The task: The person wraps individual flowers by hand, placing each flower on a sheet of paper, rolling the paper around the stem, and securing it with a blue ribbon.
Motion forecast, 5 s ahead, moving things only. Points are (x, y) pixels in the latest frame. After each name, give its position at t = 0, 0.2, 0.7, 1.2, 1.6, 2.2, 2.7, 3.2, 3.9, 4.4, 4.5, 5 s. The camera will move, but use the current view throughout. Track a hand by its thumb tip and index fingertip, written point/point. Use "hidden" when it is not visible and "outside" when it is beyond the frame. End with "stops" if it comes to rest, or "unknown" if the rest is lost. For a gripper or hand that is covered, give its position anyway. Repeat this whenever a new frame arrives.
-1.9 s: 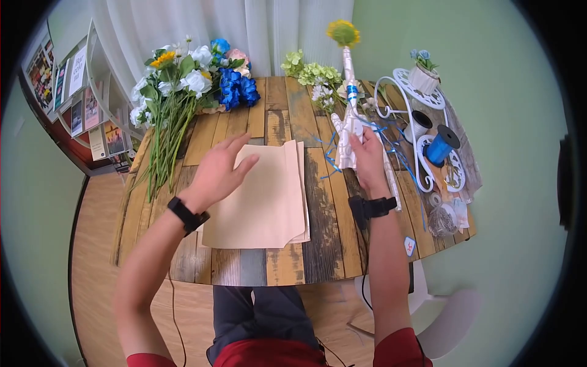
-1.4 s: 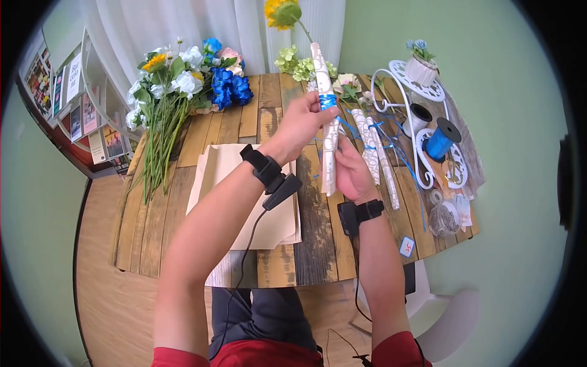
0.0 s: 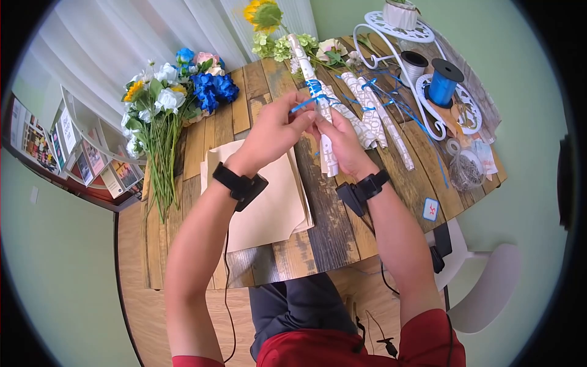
yellow sunflower: (266, 17) (264, 17) (293, 14) (261, 21) (274, 21) (263, 12) (287, 19) (282, 16) (384, 11) (364, 10) (360, 10) (273, 14)
patterned wrapping paper sheet: (317, 103) (317, 103) (330, 103) (323, 106) (324, 110) (327, 108) (328, 108) (317, 111) (353, 92) (349, 89) (342, 90) (283, 119)
blue ribbon piece: (313, 92) (314, 91) (327, 90) (318, 93) (321, 90) (324, 93) (325, 90) (313, 82) (281, 89) (317, 125) stops
left hand: (315, 115)/(313, 109) (319, 119)/(311, 108) (313, 136)/(311, 131) (321, 104)/(314, 109) (319, 95)/(321, 98) (309, 51)/(312, 51) (319, 100)/(312, 102) (314, 47)/(313, 52) (263, 41)/(265, 46) (308, 69)/(301, 66) (315, 62)/(312, 64) (280, 100)/(290, 100)
right hand: (316, 114)/(307, 114) (314, 117)/(306, 114) (328, 109)/(316, 105) (322, 113)/(311, 118) (322, 109)/(314, 111) (312, 125)/(306, 121) (335, 106)/(317, 114) (315, 116)/(309, 117) (340, 104)/(341, 102) (337, 104)/(338, 102) (332, 107)/(332, 104) (322, 116)/(298, 113)

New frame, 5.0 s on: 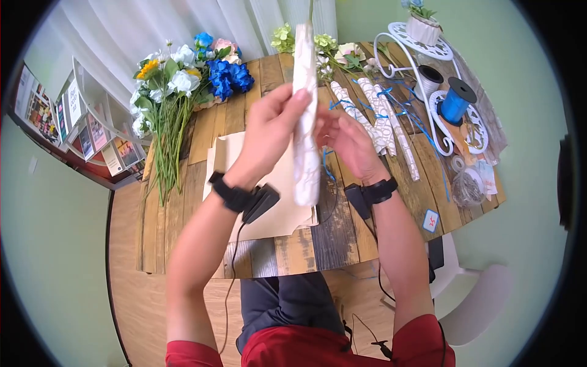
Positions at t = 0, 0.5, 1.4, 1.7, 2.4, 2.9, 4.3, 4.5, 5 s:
yellow sunflower: (311, 11) (365, 66) (306, 66) (297, 63) (353, 69) (390, 77) (292, 118) (296, 92) (158, 12)
patterned wrapping paper sheet: (305, 115) (266, 130) (188, 235) (194, 235) (173, 215) (145, 208) (236, 218) (197, 229) (197, 229)
left hand: (306, 96)/(314, 98) (263, 136)/(257, 135) (231, 140)/(228, 145) (227, 128)/(225, 126) (211, 107)/(209, 113) (122, 155)/(127, 159) (276, 203)/(263, 170) (259, 175)/(261, 171) (153, 132)/(160, 133)
right hand: (342, 117)/(318, 111) (273, 115)/(272, 114) (259, 125)/(252, 119) (257, 122)/(246, 120) (272, 116)/(250, 116) (353, 72)/(343, 74) (291, 140)/(287, 148) (290, 120)/(282, 127) (232, 113)/(223, 116)

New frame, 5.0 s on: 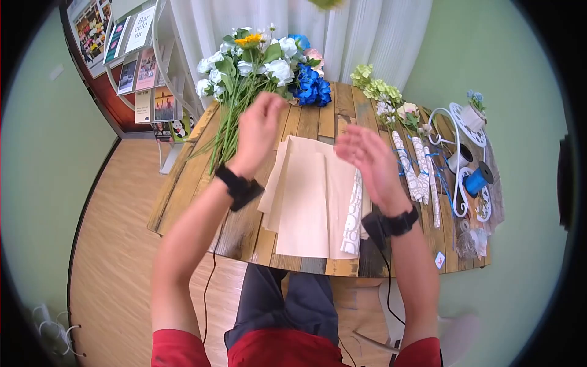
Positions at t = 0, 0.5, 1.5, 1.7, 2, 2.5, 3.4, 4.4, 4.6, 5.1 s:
yellow sunflower: (325, 5) (265, 39) (273, 41) stops
patterned wrapping paper sheet: (316, 200) (313, 195) (322, 188) (319, 187) (317, 184) stops
white daisy stem: (385, 111) (385, 111) (385, 111) (385, 111) (385, 111) (385, 111) (331, 60) (350, 59) (388, 87) (344, 32)
patterned wrapping paper sheet: (405, 165) (405, 165) (405, 165) (405, 165) (405, 165) (406, 155) (350, 149) (354, 147) (357, 145) (360, 121)
blue ribbon piece: (402, 152) (402, 152) (402, 152) (402, 152) (402, 152) (402, 152) (346, 140) (344, 139) (347, 140) (347, 127)
left hand: (279, 102)/(281, 106) (244, 105)/(235, 113) (301, 193)/(301, 167) (291, 189)/(291, 167) (338, 199)/(342, 173) (336, 204)/(342, 175) (353, 161)/(354, 170) (346, 158)/(352, 158) (341, 154)/(342, 168) (336, 149)/(335, 140)
right hand: (372, 130)/(354, 126) (325, 200)/(320, 197) (355, 210)/(360, 195) (348, 212)/(352, 187) (348, 213)/(353, 186) (414, 180)/(420, 173) (350, 175)/(343, 175) (373, 134)/(362, 130) (354, 142)/(336, 140) (345, 129)/(342, 123)

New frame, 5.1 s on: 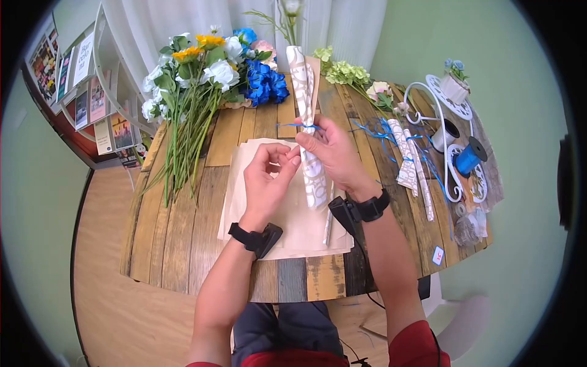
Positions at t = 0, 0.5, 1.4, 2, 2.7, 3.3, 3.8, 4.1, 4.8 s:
white daisy stem: (288, 13) (233, 35) (267, 58) (378, 44) (384, 44) (321, 42) (277, 66) (269, 149) (272, 150)
patterned wrapping paper sheet: (306, 128) (290, 148) (305, 161) (374, 141) (352, 130) (295, 144) (278, 172) (291, 197) (288, 201)
blue ribbon piece: (305, 127) (284, 146) (294, 168) (327, 121) hidden hidden hidden hidden hidden
left hand: (294, 158)/(291, 147) (285, 156)/(284, 146) (301, 167)/(296, 163) (321, 129)/(326, 131) (342, 157)/(324, 134) (284, 178)/(277, 150) (270, 170)/(263, 165) (235, 189)/(230, 191) (281, 202)/(268, 212)
right hand: (299, 134)/(296, 124) (285, 155)/(278, 149) (295, 141)/(289, 153) (377, 100)/(359, 104) (367, 95)/(349, 105) (301, 139)/(298, 151) (295, 146)/(285, 160) (328, 161)/(326, 166) (333, 178)/(336, 180)

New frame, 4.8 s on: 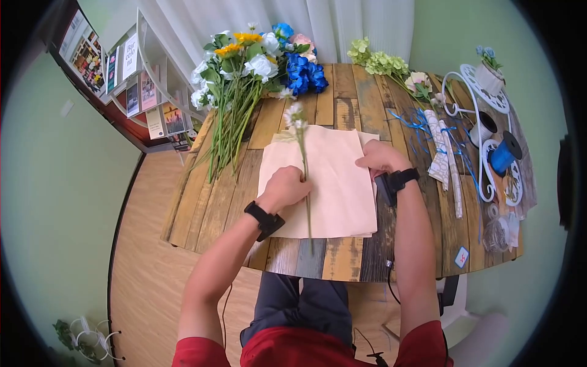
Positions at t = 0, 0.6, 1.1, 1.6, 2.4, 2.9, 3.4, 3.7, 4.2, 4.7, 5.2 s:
white daisy stem: (299, 133) (222, 44) (209, 55) (206, 46) (215, 55) hidden hidden hidden hidden hidden hidden
pale pink rose stem: (419, 85) (419, 85) (419, 85) (419, 85) (419, 85) (419, 85) (419, 85) (434, 74) (352, 20) (306, 40) (287, 61)
patterned wrapping paper sheet: (453, 169) (453, 169) (453, 169) (453, 169) (453, 169) (453, 169) (453, 149) (465, 150) (405, 160) (385, 154) (373, 155)
blue ribbon piece: (446, 129) (446, 129) (446, 129) (446, 129) (446, 129) (446, 129) (446, 129) (461, 117) (398, 108) (379, 121) (365, 140)
left hand: (310, 183)/(298, 191) (223, 90)/(217, 92) (221, 107)/(215, 105) (220, 101)/(217, 101) (265, 123)/(259, 113) (342, 183)/(337, 152) (344, 183)/(338, 152) (344, 181)/(338, 151) (387, 126)/(380, 107) (368, 129)/(362, 132) (353, 133)/(354, 140)
right hand: (362, 164)/(367, 167) (357, 164)/(367, 168) (367, 162)/(370, 163) (366, 163)/(371, 164) (367, 162)/(377, 165) (375, 155)/(385, 160) (455, 164)/(462, 162) (463, 151)/(466, 154) (406, 171)/(407, 171) (384, 155)/(383, 157) (373, 159)/(376, 160)

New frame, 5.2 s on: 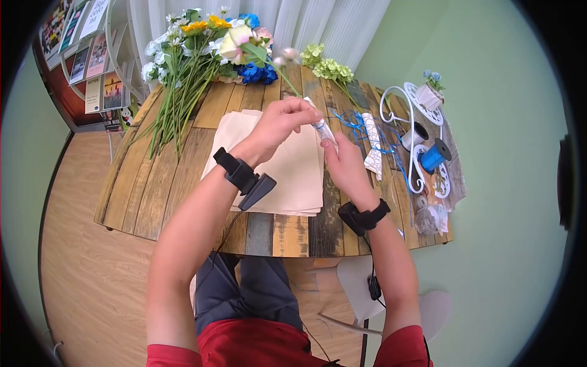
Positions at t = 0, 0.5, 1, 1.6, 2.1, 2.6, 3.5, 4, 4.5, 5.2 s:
pale pink rose stem: (249, 49) (263, 38) (290, 36) (307, 46) (381, 48) (398, 58) (279, 21) (286, 34) (298, 51) (285, 93)
patterned wrapping paper sheet: (327, 138) (334, 137) (347, 144) (360, 140) (407, 152) (404, 162) (298, 152) (270, 154) (277, 153) (254, 168)
blue ribbon piece: (321, 125) (331, 121) (341, 131) (350, 101) (340, 116) (369, 146) hidden hidden hidden hidden
left hand: (318, 114)/(316, 121) (324, 133)/(324, 119) (327, 150)/(317, 147) (340, 83)/(337, 89) (331, 118)/(323, 121) (401, 119)/(392, 123) (295, 89)/(285, 98) (273, 89)/(265, 95) (292, 84)/(282, 86) (214, 116)/(211, 114)
right hand: (326, 142)/(327, 144) (330, 140)/(325, 145) (347, 136)/(340, 143) (356, 141)/(357, 144) (404, 151)/(397, 155) (396, 162)/(400, 159) (296, 121)/(295, 119) (262, 136)/(264, 122) (285, 133)/(288, 123) (287, 143)/(290, 146)

